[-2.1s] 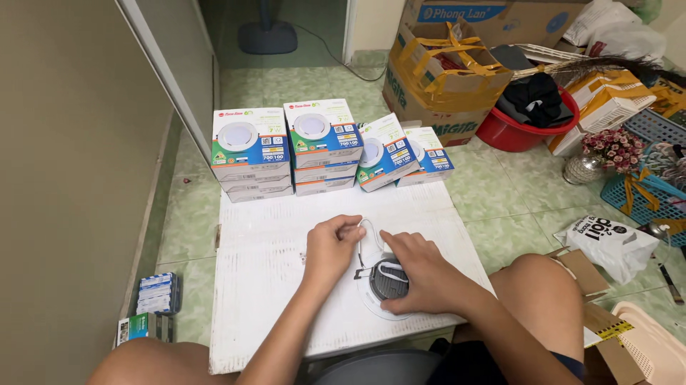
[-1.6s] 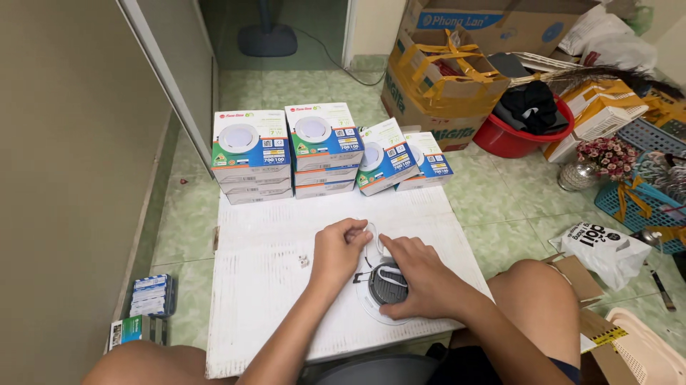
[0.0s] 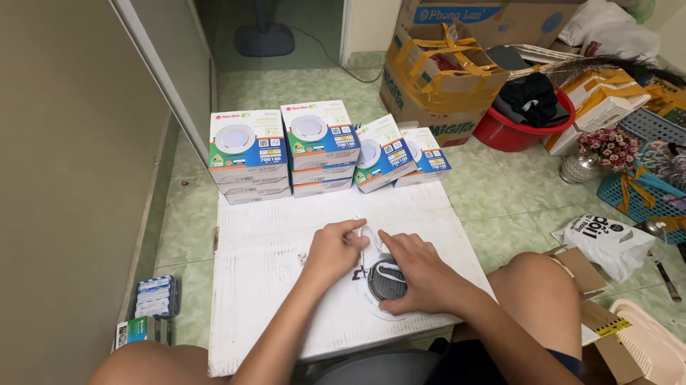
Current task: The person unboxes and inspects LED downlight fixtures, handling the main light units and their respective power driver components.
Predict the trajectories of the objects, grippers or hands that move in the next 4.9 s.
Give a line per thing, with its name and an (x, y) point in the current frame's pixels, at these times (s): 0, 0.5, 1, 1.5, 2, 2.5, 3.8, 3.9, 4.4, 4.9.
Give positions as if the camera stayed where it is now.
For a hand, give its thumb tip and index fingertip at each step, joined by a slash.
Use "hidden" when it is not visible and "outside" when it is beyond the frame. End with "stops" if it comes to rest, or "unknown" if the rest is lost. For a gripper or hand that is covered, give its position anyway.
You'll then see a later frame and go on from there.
round LED downlight fixture: (387, 281) (388, 283) (389, 281) (387, 285) (388, 289) (389, 287) (434, 271) (436, 262) (443, 209) (466, 139)
left hand: (364, 239)/(366, 222) (363, 254)/(352, 257) (369, 285)/(355, 286) (360, 302)/(348, 299) (367, 316)/(355, 324) (369, 292)/(360, 306) (409, 286)/(390, 243) (409, 276)/(411, 244) (423, 230)/(414, 221) (422, 197)/(386, 192)
right hand: (383, 309)/(379, 233) (383, 309)/(379, 234) (381, 307)/(382, 233) (377, 311)/(390, 238) (372, 308)/(393, 249) (374, 300)/(402, 258) (450, 281)/(430, 235) (453, 264)/(434, 227) (455, 207)/(446, 187) (481, 130)/(462, 127)

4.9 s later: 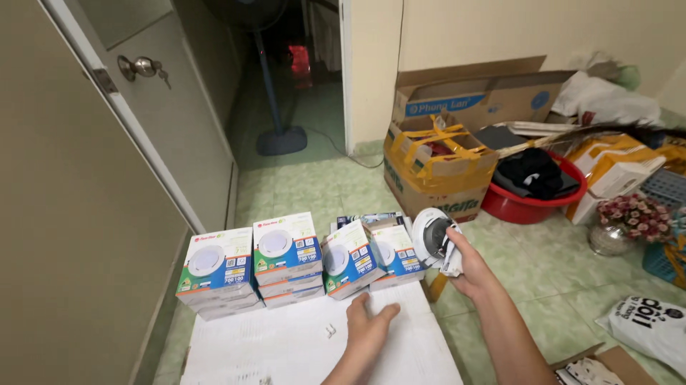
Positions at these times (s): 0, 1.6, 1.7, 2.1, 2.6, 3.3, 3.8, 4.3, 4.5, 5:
round LED downlight fixture: (435, 238) hidden (481, 371) outside outside outside outside outside stops
downlight product box: (396, 256) (371, 362) (376, 373) outside outside outside outside stops
left hand: (394, 304)/(364, 295) outside/(356, 363) outside/(356, 372) outside/(346, 353) outside outside outside outside outside outside

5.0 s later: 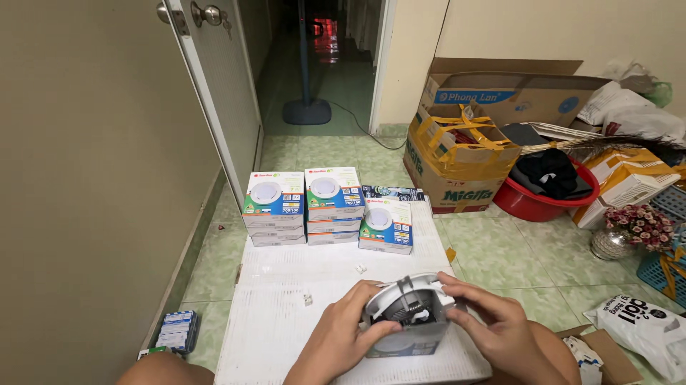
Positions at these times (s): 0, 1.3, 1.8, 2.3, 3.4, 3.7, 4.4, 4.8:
round LED downlight fixture: (407, 303) (407, 328) (313, 229) (311, 226) (303, 224) stops
downlight product box: (408, 334) (413, 333) (317, 234) (313, 235) (305, 232) stops
small white wire connector: (360, 268) (360, 268) (360, 268) (361, 267) (351, 237) (356, 241) (360, 248) (362, 244)
left hand: (400, 326)/(390, 299) (399, 347)/(395, 315) (310, 248)/(294, 226) (300, 247)/(284, 215) (347, 246)/(347, 227) (351, 249)/(352, 230) (355, 258)/(358, 236) (353, 256)/(355, 232)
right hand: (448, 315)/(442, 291) (425, 354)/(423, 313) (415, 288)/(409, 277) (366, 272)/(358, 259) (356, 247)/(348, 226) (361, 247)/(357, 231) (368, 250)/(361, 240) (367, 257)/(365, 235)

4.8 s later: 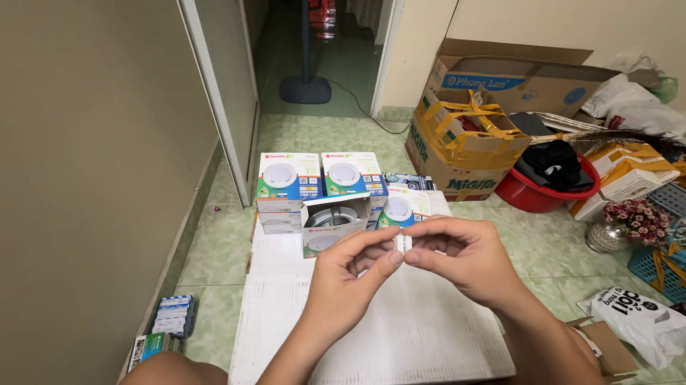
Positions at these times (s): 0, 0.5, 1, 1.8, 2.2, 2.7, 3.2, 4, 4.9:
left hand: (398, 258)/(399, 230) (393, 256)/(394, 232) (394, 258)/(390, 234) (392, 257)/(389, 232) (392, 257)/(393, 237) (390, 255)/(385, 225) (393, 255)/(393, 237) (394, 254)/(393, 231) (387, 259)/(392, 241)

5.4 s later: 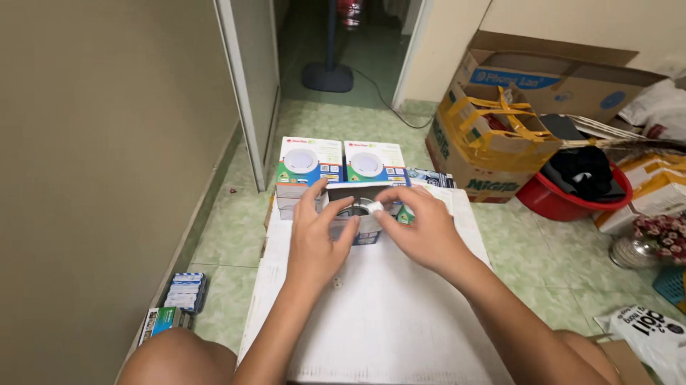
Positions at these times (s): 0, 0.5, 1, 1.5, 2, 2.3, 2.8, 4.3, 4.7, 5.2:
downlight product box: (357, 217) (348, 213) (357, 212) (352, 212) (353, 211) (358, 210) (388, 228) (483, 224) (486, 223) (500, 220)
small white wire connector: (374, 207) (363, 197) (376, 206) hidden hidden hidden hidden hidden hidden hidden
small white wire connector: (337, 282) (337, 282) (337, 282) (337, 282) (337, 282) (337, 282) (337, 282) (337, 282) (343, 279) (398, 248)
left hand: (354, 216)/(352, 198) (337, 210)/(339, 194) (337, 212)/(337, 201) (342, 214)/(316, 179) (336, 209)/(334, 203) (342, 217)/(334, 216) (369, 246)/(352, 218) (324, 291)/(330, 275) (334, 294)/(344, 277) (411, 254)/(398, 245)
right hand: (380, 214)/(378, 199) (370, 203)/(367, 192) (401, 190)/(386, 184) (377, 198)/(386, 178) (379, 208)/(370, 194) (374, 225)/(368, 208) (397, 243)/(403, 209) (498, 213)/(510, 222) (491, 219)/(520, 198) (412, 264)/(407, 238)

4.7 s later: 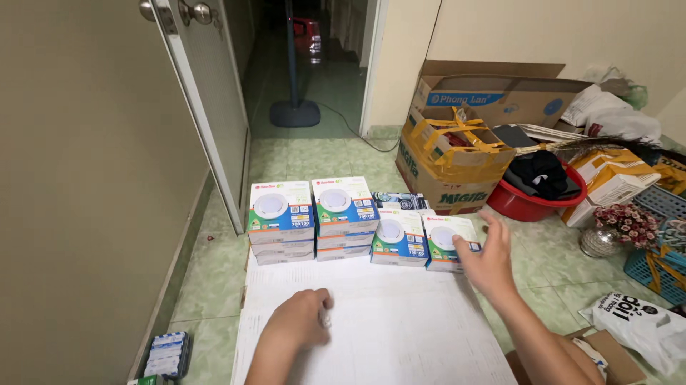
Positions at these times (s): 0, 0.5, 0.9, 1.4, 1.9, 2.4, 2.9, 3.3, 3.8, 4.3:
small white wire connector: (326, 318) (370, 281) (390, 275) (387, 276) (392, 278) stops
left hand: (319, 334)/(327, 314) (382, 286)/(369, 278) (391, 290)/(382, 261) (386, 289)/(383, 265) (386, 288)/(386, 273) (392, 294)/(390, 271) stops
right hand: (456, 237)/(479, 213) (386, 294)/(379, 269) (397, 284)/(387, 260) (394, 288)/(388, 262) (396, 291)/(393, 270) (402, 290)/(395, 269) (402, 283)/(392, 269) (399, 291)/(396, 271) (401, 287)/(396, 273) (401, 285)/(392, 270)

